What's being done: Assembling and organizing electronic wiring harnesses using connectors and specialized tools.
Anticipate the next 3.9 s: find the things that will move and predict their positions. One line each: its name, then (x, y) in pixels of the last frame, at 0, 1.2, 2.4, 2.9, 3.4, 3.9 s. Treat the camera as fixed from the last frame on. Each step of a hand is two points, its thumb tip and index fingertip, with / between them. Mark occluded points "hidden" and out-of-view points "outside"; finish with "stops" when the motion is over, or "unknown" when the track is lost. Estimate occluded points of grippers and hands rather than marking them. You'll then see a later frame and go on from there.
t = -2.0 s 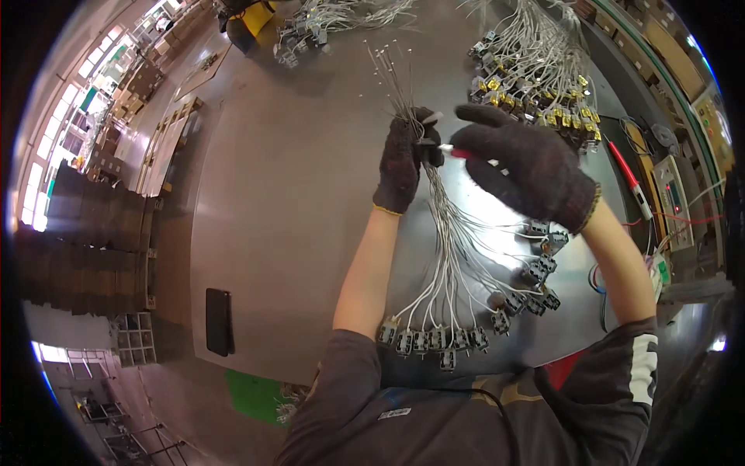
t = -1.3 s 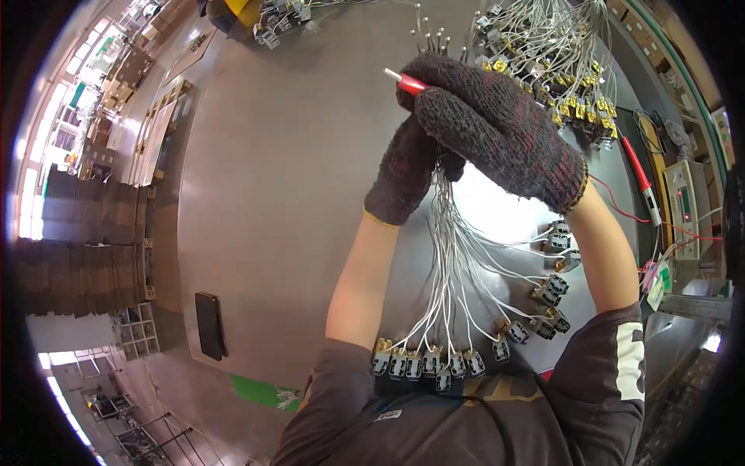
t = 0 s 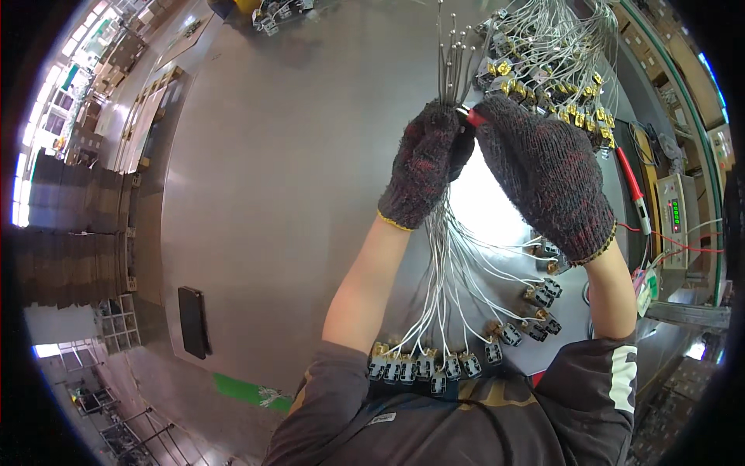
bundle of white wires with gray switch connectors: (445, 235) (448, 250) (443, 227) (454, 226) (468, 222) (471, 223)
red and black test clip with red lead: (477, 119) (478, 124) (512, 103) stops
left hand: (443, 109)/(455, 109) (438, 123)/(455, 127) (470, 146)/(462, 141) (423, 363)/(425, 338) (490, 352)/(459, 330) (456, 359)/(413, 341)
right hand: (485, 140)/(483, 112) (472, 152)/(468, 122) (611, 280)/(610, 260) (591, 286)/(585, 262) (605, 285)/(615, 260) (639, 213)/(647, 204)

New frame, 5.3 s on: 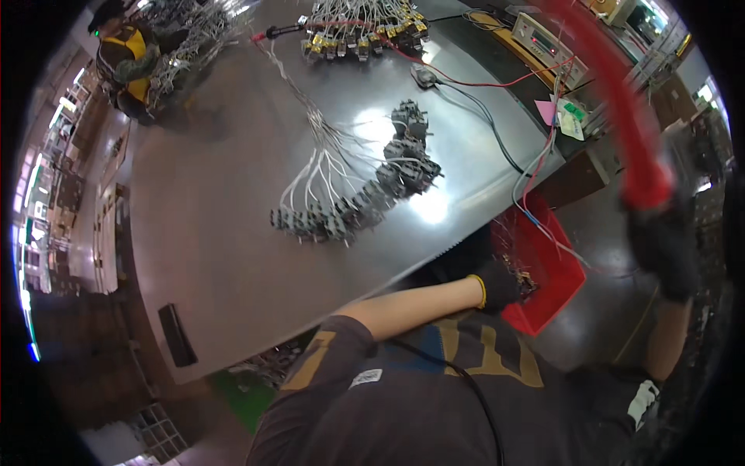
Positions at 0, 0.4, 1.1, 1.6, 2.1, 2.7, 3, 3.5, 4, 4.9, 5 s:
red test probe with gray handle: (629, 134) (505, 115) (429, 81) (468, 63) (467, 65) (465, 67) (458, 71) (460, 75) (466, 71) (481, 86) (479, 85)
left hand: (499, 295)/(497, 292) (515, 280)/(512, 279) (521, 244)/(526, 239) (483, 246)/(489, 244) (490, 245)/(492, 244) (491, 245)/(492, 245) (492, 247)/(490, 244) (491, 245)/(490, 243) (494, 245)/(490, 243) stops
right hand: (641, 211)/(642, 177) (550, 144)/(539, 129) (474, 76)/(462, 69) (501, 54)/(485, 40) (496, 51)/(480, 40) (493, 53)/(478, 42) (490, 54)/(472, 43) (492, 58)/(473, 45) (497, 56)/(483, 45) (513, 71)/(498, 62) (511, 70)/(494, 60)

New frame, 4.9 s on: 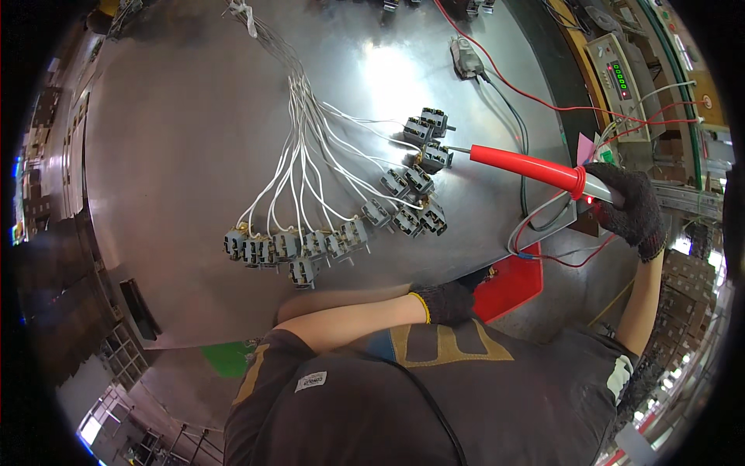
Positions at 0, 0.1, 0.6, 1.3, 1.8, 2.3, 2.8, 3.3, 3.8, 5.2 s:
red test probe with gray handle: (545, 172) (545, 174) (532, 196) (527, 199) (515, 201) (510, 200) (509, 204) (533, 254) (532, 267) (505, 266)
left hand: (463, 315)/(461, 310) (464, 316)/(459, 311) (464, 316)/(459, 307) (459, 312)/(461, 306) (455, 313)/(457, 308) (453, 317)/(458, 308) (450, 318)/(451, 309) (451, 320)/(450, 311) (459, 320)/(455, 312) (449, 327)/(447, 314)
right hand: (600, 211)/(588, 168) (599, 212)/(588, 168) (589, 235)/(580, 187) (586, 238)/(574, 190) (581, 243)/(567, 190) (578, 242)/(564, 191) (580, 247)/(565, 196) (580, 296)/(580, 253) (577, 312)/(578, 266) (562, 313)/(558, 263)

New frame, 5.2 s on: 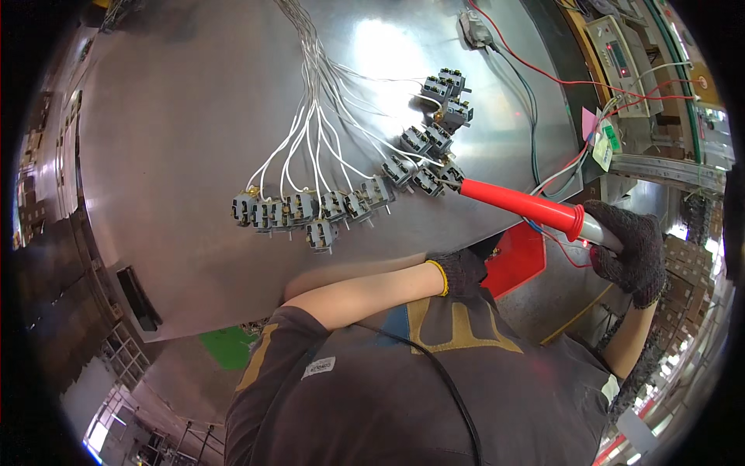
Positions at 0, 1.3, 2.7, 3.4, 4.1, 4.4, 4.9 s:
red test probe with gray handle: (540, 211) (508, 193) (486, 213) (470, 216) (441, 217) (429, 215) (425, 221)
left hand: (473, 293)/(468, 280) (469, 289)/(466, 278) (465, 291)/(463, 278) (466, 284)/(465, 274) (461, 287)/(458, 280) (456, 286)/(455, 280) (453, 292)/(453, 283)
right hand: (600, 255)/(591, 205) (577, 237)/(567, 183) (558, 249)/(542, 195) (544, 249)/(526, 195) (531, 250)/(502, 195) (525, 247)/(489, 191) (531, 255)/(490, 199)

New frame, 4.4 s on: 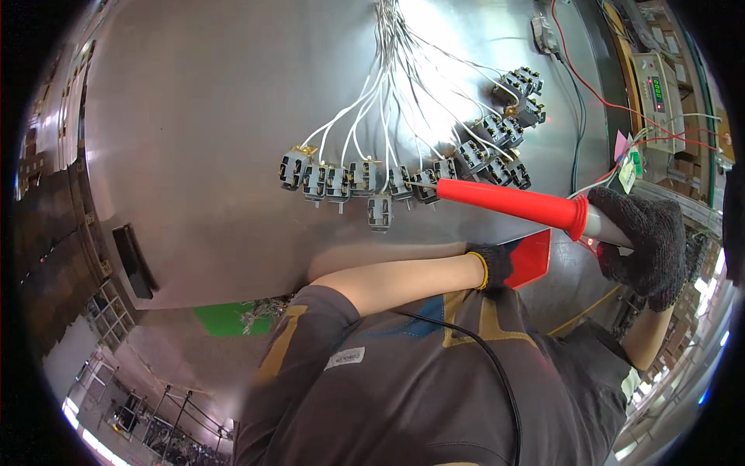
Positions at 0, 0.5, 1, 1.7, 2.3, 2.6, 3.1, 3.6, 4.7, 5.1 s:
red test probe with gray handle: (533, 207) (530, 212) (511, 243) (506, 241) (505, 238) (502, 208) (492, 198) (481, 206) (463, 200) (440, 206)
left hand: (496, 279)/(494, 273) (493, 285)/(492, 275) (489, 286)/(491, 272) (490, 289)/(493, 273) (486, 295)/(491, 274) (487, 291)/(488, 275) (484, 281)/(487, 270) stops
right hand: (611, 251)/(600, 197) (619, 258)/(606, 205) (604, 282)/(588, 226) (598, 277)/(580, 226) (604, 277)/(587, 221) (599, 252)/(583, 189) (593, 237)/(570, 181) (592, 239)/(574, 184) (573, 242)/(545, 182) (557, 244)/(522, 191)

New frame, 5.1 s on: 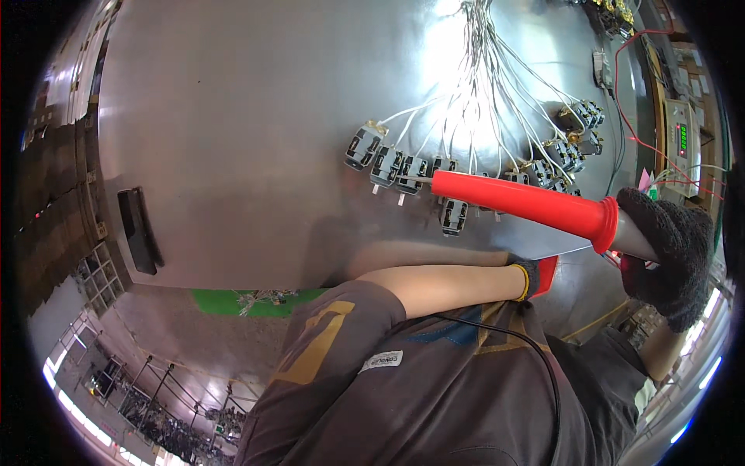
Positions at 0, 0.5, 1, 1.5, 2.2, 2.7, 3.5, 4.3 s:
red test probe with gray handle: (545, 207) (540, 203) (526, 198) (513, 180) (525, 191) (532, 178) hidden (706, 140)
right hand: (639, 255)/(631, 201) (634, 247)/(626, 197) (608, 258)/(609, 196) (621, 245)/(604, 178) (647, 250)/(616, 163) (655, 232)/(641, 151) unknown

